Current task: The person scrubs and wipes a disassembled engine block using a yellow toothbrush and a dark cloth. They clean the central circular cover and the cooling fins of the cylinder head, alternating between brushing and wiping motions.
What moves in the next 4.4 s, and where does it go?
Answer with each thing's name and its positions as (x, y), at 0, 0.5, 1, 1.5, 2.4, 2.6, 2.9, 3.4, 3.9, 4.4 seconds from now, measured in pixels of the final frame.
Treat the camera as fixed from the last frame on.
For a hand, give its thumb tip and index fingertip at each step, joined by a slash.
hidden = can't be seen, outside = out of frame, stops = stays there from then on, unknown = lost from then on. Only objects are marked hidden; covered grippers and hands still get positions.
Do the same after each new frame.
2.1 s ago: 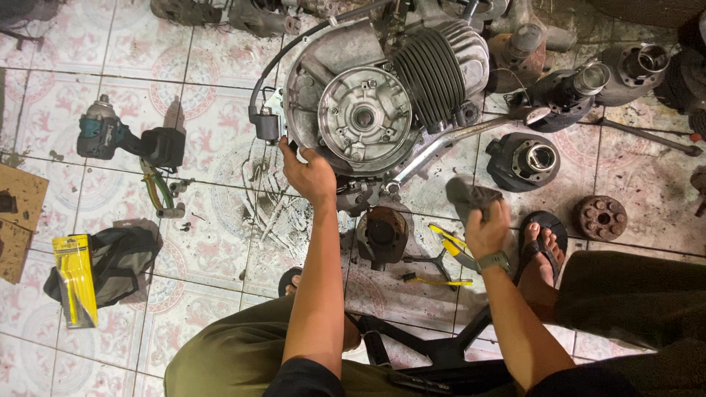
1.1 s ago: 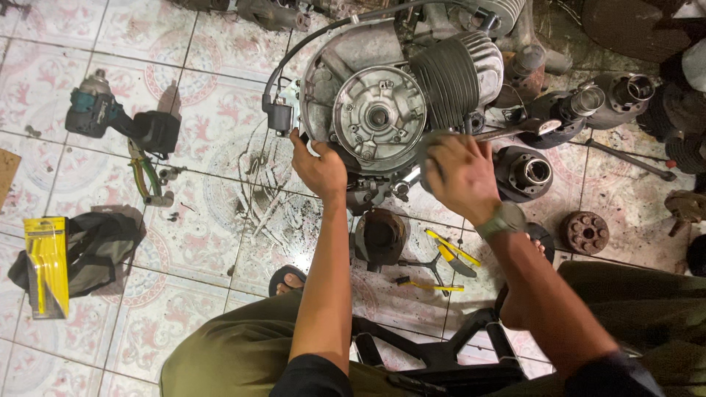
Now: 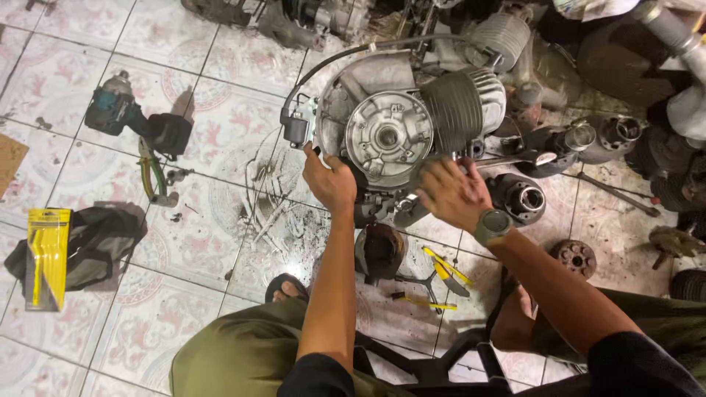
dark cloth rag: (426, 176) (426, 156) (413, 154) (445, 171) (426, 159) (414, 166) (407, 166) (412, 168) (397, 166) (390, 160)
right hand: (415, 189)/(421, 173) (427, 166)/(426, 151) (430, 172)/(429, 167) (467, 141)/(463, 140) (424, 170)/(430, 150) (417, 178)/(411, 177) (409, 171)/(404, 166) (407, 169)/(410, 161) (396, 189)/(395, 182) (397, 181)/(397, 176)

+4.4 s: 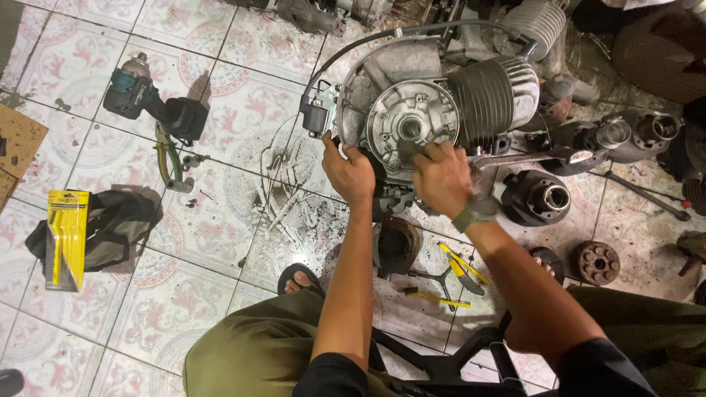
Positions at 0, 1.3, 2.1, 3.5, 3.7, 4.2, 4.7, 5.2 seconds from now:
dark cloth rag: (413, 152) (506, 215) (509, 238) (513, 156) (492, 167) (524, 161) (543, 158) (511, 165)
left hand: (344, 151)/(328, 134) (345, 151)/(329, 134) (505, 247)/(499, 232) (443, 202)/(427, 199) (444, 203)/(429, 199) (441, 202)/(427, 197) stops
right hand: (419, 174)/(419, 169) (549, 208)/(558, 201) (535, 220)/(534, 206) (491, 179)/(498, 158) (479, 179)/(486, 177) (506, 171)/(508, 170) (528, 175)/(531, 168) (492, 185)/(507, 157)

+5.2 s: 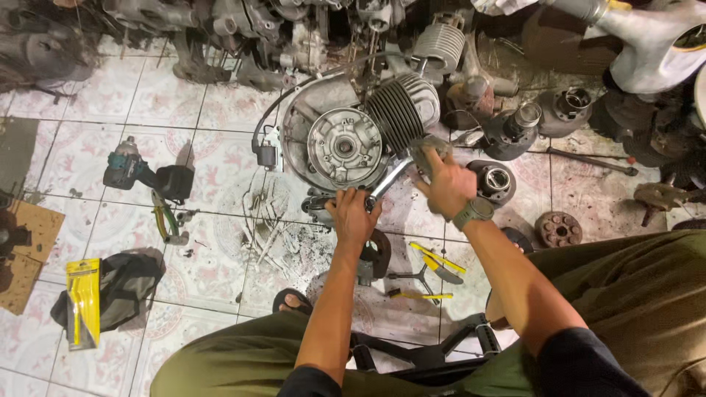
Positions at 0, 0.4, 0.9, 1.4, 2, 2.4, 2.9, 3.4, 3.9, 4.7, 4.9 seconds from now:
dark cloth rag: (428, 153) (429, 148) (419, 147) (423, 146) (421, 141) (424, 146) (427, 146) (424, 165) (424, 179) (424, 190) (422, 189)
engine block with finned cylinder: (361, 135) (361, 135) (361, 135) (361, 135) (360, 133) (362, 135) (364, 136) (360, 152) (362, 162) (364, 171) (362, 171)
left hand: (379, 200)/(366, 198) (375, 199)/(364, 194) (295, 202)/(297, 209) (308, 210)/(311, 210) (294, 204)/(299, 211) (305, 193)/(308, 201) (307, 194)/(309, 202) (303, 209)/(307, 215) (302, 217)/(305, 223) (300, 225)/(304, 231) (301, 225)/(305, 231)
right hand: (417, 174)/(424, 148) (430, 158)/(428, 147) (424, 158)/(426, 149) (421, 164)/(426, 149) (418, 156)/(429, 153) (424, 167)/(434, 154) (424, 167)/(432, 155) (424, 183)/(430, 170) (418, 194)/(427, 180) (418, 209)/(428, 191) (419, 214)/(427, 195)

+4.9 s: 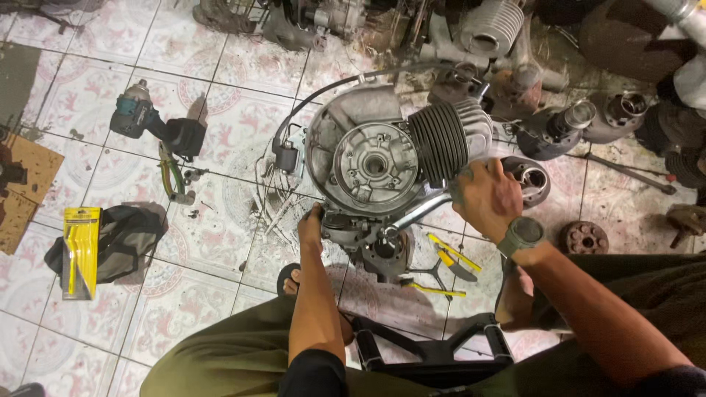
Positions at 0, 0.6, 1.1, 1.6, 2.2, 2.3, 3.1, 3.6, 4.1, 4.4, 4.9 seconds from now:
dark cloth rag: (460, 183) (465, 184) (433, 178) (431, 187) (459, 198) (438, 188) (362, 169) (359, 162) (389, 184) (404, 188) (389, 180)
yellow toothbrush-style brush: (455, 251) (455, 251) (455, 251) (455, 251) (455, 251) (455, 251) (455, 251) (448, 245) (469, 242) (527, 208) (505, 164)
left hand: (320, 203)/(321, 210) (257, 183)/(263, 190) (438, 179)/(425, 161) (419, 163)/(438, 165) (473, 168)/(502, 175) (434, 161)/(451, 168) (349, 143)/(334, 144) (349, 137)/(331, 143) (400, 178)/(384, 175) (413, 189)/(393, 181) (392, 174)/(384, 176)
right hand: (453, 209)/(465, 190) (449, 197)/(459, 175) (423, 180)/(422, 162) (444, 208)/(435, 168) (470, 194)/(456, 193) (453, 222)/(445, 188) (437, 284)/(444, 281) (452, 258)/(459, 248) (488, 258)/(492, 251) (537, 238)/(546, 229) (501, 193)/(511, 180)

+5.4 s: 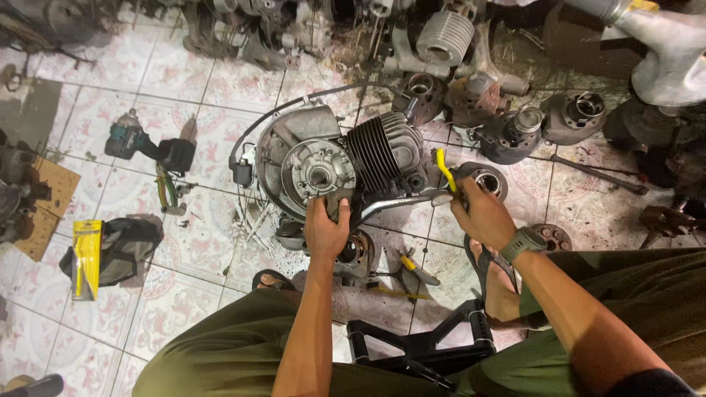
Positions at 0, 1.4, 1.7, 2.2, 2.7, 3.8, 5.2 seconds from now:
yellow toothbrush-style brush: (447, 174) (406, 162) (410, 148) (408, 147) (408, 148) (411, 167) (400, 160)
right hand: (454, 207)/(456, 189) (431, 172)/(428, 171) (431, 156)/(435, 154) (432, 157)/(441, 154) (429, 157)/(440, 151) (427, 176)/(424, 179) (412, 172)/(424, 181)

